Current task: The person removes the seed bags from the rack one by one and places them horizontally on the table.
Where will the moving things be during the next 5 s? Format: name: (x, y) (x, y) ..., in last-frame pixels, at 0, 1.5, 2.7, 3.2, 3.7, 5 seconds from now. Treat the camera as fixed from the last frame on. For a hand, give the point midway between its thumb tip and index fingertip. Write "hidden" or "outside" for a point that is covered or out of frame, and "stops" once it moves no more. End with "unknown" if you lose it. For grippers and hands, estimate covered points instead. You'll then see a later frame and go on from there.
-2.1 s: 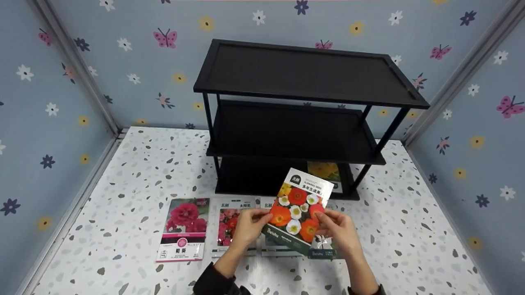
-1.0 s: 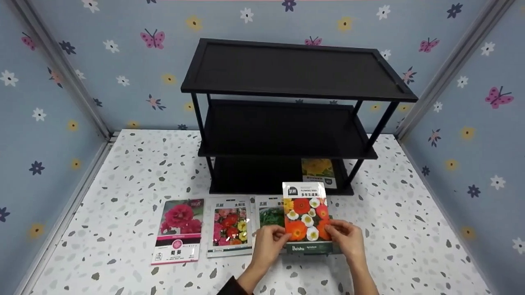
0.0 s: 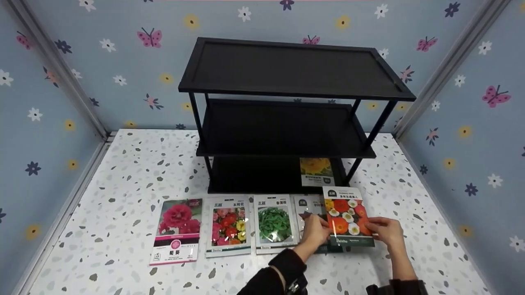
orange and white poppy seed bag: (347, 216) (358, 223) (353, 220) stops
left hand: (325, 224) (343, 231) (314, 197) (306, 175) (303, 175) (287, 174)
right hand: (360, 218) (371, 228) (343, 196) (329, 178) (324, 171) (319, 174)

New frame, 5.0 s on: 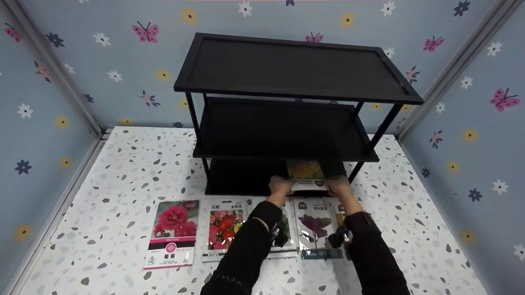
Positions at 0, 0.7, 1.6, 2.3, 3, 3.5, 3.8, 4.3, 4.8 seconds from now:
yellow sunflower seed bag: (306, 170) (299, 178) (280, 207) (278, 203) (274, 212) (276, 226) (277, 214) (273, 205) (272, 209)
left hand: (286, 176) (276, 188) (255, 223) (265, 218) (254, 223) (249, 231) (250, 220) (266, 217) (260, 219)
right hand: (320, 176) (311, 183) (295, 221) (289, 217) (297, 211) (305, 213) (307, 211) (299, 214) (299, 214)

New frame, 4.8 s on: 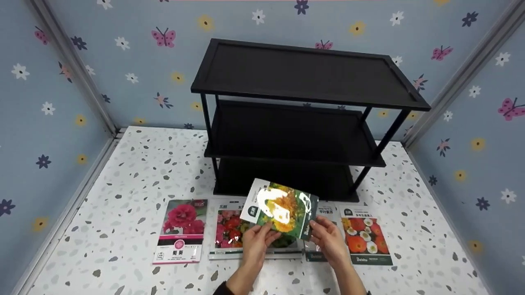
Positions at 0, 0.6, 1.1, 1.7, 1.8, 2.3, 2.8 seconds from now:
yellow sunflower seed bag: (280, 209) (279, 217) (280, 214) (284, 219) (284, 223) (293, 225) (323, 229)
left hand: (267, 219) (261, 219) (260, 221) (260, 224) (260, 226) (264, 226) (247, 223)
right hand: (305, 216) (308, 220) (300, 224) (302, 220) (301, 220) (305, 223) (336, 226)

